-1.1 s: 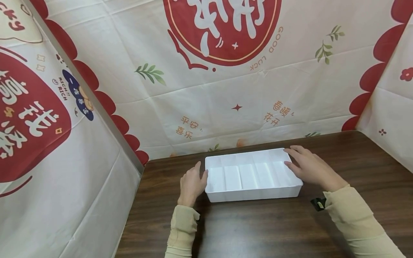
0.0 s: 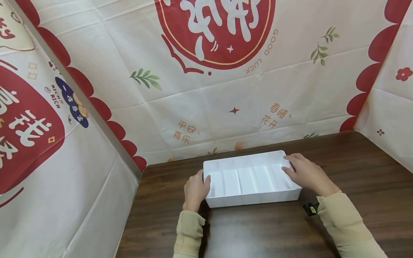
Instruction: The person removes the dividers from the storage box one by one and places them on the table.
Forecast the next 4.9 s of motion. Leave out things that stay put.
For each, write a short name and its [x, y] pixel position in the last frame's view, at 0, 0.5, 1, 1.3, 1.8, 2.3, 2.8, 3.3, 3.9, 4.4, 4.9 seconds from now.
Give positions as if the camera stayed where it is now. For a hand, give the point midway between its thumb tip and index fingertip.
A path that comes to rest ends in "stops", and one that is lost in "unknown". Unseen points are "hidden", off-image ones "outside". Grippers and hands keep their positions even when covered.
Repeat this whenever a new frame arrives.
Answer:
right hand: [290, 164] [289, 166] [290, 168] [289, 168] [290, 169] [289, 168] [284, 165] [276, 164] stops

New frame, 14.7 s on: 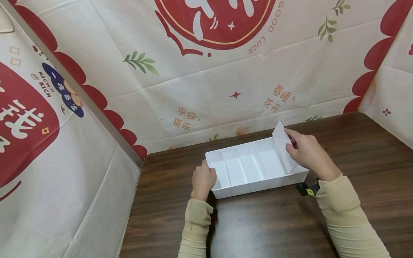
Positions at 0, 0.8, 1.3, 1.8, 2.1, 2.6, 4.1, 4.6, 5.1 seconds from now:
white plastic divider: [286, 147] [293, 143] [302, 141] [311, 138] [315, 139] [318, 140] [320, 148] [321, 152] [324, 153]
right hand: [292, 138] [302, 136] [313, 133] [323, 131] [327, 131] [330, 132] [332, 141] [332, 146] [339, 148]

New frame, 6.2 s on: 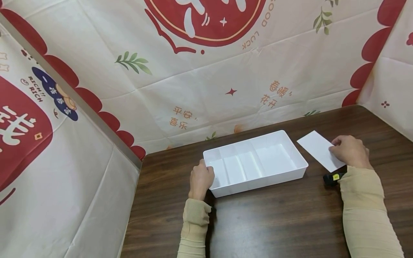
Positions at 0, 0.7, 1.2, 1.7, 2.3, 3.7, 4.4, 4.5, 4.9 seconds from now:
right hand: [339, 147] [338, 146] [334, 144] [333, 143] [329, 138] [299, 139] [281, 148] [278, 149] [269, 155]

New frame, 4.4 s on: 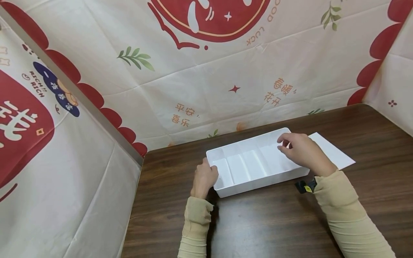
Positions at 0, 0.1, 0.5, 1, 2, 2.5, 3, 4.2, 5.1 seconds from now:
right hand: [285, 147] [282, 148] [273, 154] [267, 157] [268, 159] [269, 160] [269, 159] [268, 157] [269, 155]

